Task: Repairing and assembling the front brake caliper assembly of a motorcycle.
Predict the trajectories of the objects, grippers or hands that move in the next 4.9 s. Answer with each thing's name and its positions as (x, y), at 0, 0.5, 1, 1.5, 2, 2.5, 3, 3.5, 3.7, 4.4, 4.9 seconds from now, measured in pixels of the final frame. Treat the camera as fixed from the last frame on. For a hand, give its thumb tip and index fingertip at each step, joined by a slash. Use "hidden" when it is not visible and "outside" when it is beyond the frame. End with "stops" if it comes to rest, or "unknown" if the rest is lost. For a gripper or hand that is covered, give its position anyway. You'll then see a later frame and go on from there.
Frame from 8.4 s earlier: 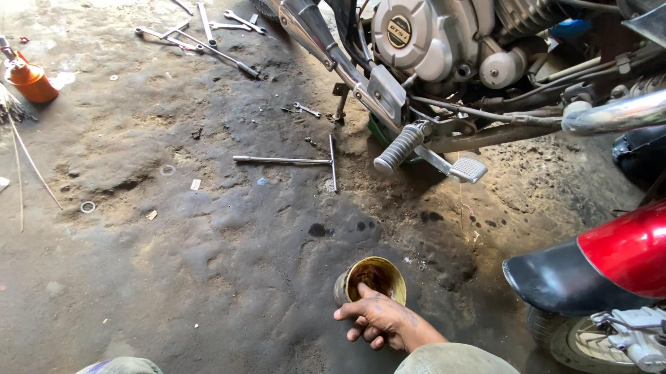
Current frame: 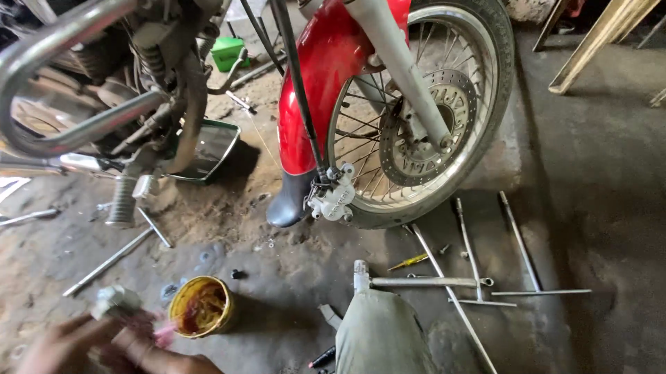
silver caliper mounting bracket: (120, 306) (131, 316) (146, 328) outside outside (97, 323) (76, 354) (69, 345) (69, 348) (114, 328) (88, 326)
pink cleaning rag: hidden hidden (188, 343) (203, 352) outside outside outside outside outside outside (97, 367)
left hand: (117, 333)/(117, 311) (209, 336)/(210, 323) (161, 333)/(171, 319) outside/(172, 364) (119, 357)/(134, 359) (108, 323)/(104, 307) (82, 373)/(77, 320) (78, 361)/(75, 314) (78, 360)/(74, 315) (116, 346)/(120, 301) (106, 324)/(101, 285)

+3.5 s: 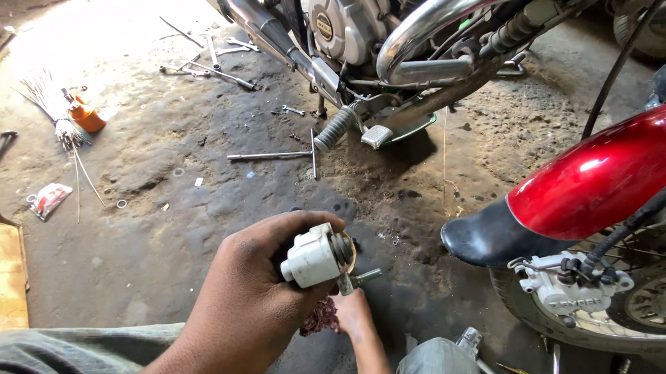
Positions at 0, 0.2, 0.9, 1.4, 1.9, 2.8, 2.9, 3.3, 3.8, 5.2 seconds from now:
silver caliper mounting bracket: (328, 262) (333, 268) (379, 281) (366, 264) (388, 261) (402, 268) (378, 243) (399, 271) (370, 264) (380, 284)
pink cleaning rag: (319, 316) (327, 325) (369, 342) (360, 312) (367, 312) (380, 316) (341, 318) (379, 312) (336, 338) (338, 347)
left hand: (332, 284)/(340, 235) (339, 287)/(347, 239) (380, 303)/(390, 256) (389, 279)/(388, 232) (400, 272)/(388, 251) (413, 285)/(410, 242) (391, 259)/(379, 245) (387, 292)/(403, 236) (384, 265)/(379, 279) (380, 292)/(368, 245)
right hand: (323, 287)/(326, 283) (322, 282)/(334, 277) (342, 318)/(352, 309) (358, 285)/(344, 276) (393, 337)/(452, 280) (415, 344)/(443, 283) (412, 343)/(438, 286) (423, 339)/(416, 282) outside/(473, 315) (452, 372)/(447, 290)

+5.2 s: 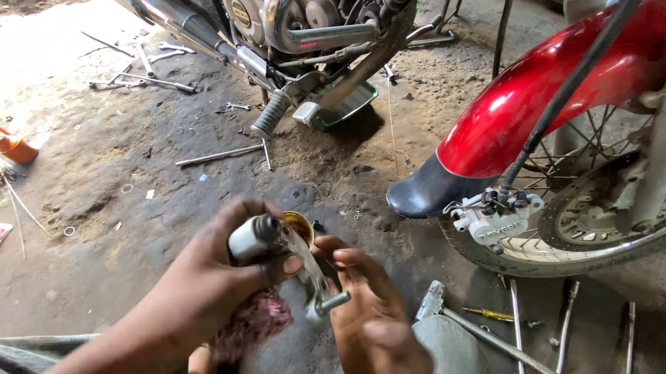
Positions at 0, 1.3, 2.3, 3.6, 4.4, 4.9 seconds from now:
silver caliper mounting bracket: (291, 258) (316, 310) (262, 242) (254, 232) (298, 277) (322, 303)
pink cleaning rag: (253, 324) (253, 354) (215, 294) (212, 281) (281, 318) (264, 338)
left hand: (288, 264)/(279, 224) (311, 330)/(329, 312) (247, 236)/(266, 210) (253, 242)/(254, 205) (300, 284)/(303, 248) (321, 315)/(311, 292)
right hand: (350, 321)/(346, 248) (388, 321)/(311, 273) (324, 261)/(326, 228) (280, 272)/(290, 238) (399, 246)/(394, 217) (507, 253)/(542, 253)

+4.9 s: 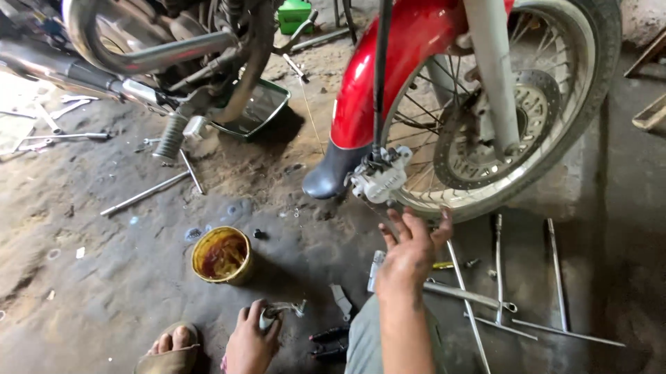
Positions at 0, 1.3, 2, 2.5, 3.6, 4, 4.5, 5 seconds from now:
silver caliper mounting bracket: (279, 311) hidden hidden hidden (320, 273) stops
pink cleaning rag: (225, 364) (268, 231) (291, 240) (275, 272) (365, 204) (337, 175) (328, 155) (328, 152)
silver brake caliper with hose: (379, 177) (336, 211) (326, 212) (328, 214) (318, 224) (302, 215) stops
left hand: (280, 323)/(266, 304) (347, 185)/(323, 169) (327, 215)/(322, 178) (339, 218)/(326, 173) (320, 221)/(339, 189) (311, 211)/(324, 175) (311, 199)/(319, 175) (319, 204)/(326, 149)
right hand: (406, 217)/(443, 207) (388, 254)/(410, 208) unknown

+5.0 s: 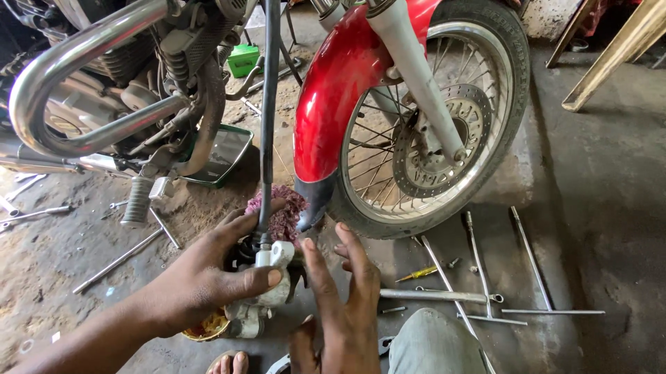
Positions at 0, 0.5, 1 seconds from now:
right hand: (311, 325)/(313, 243) (338, 324)/(332, 242) (319, 326)/(321, 260)

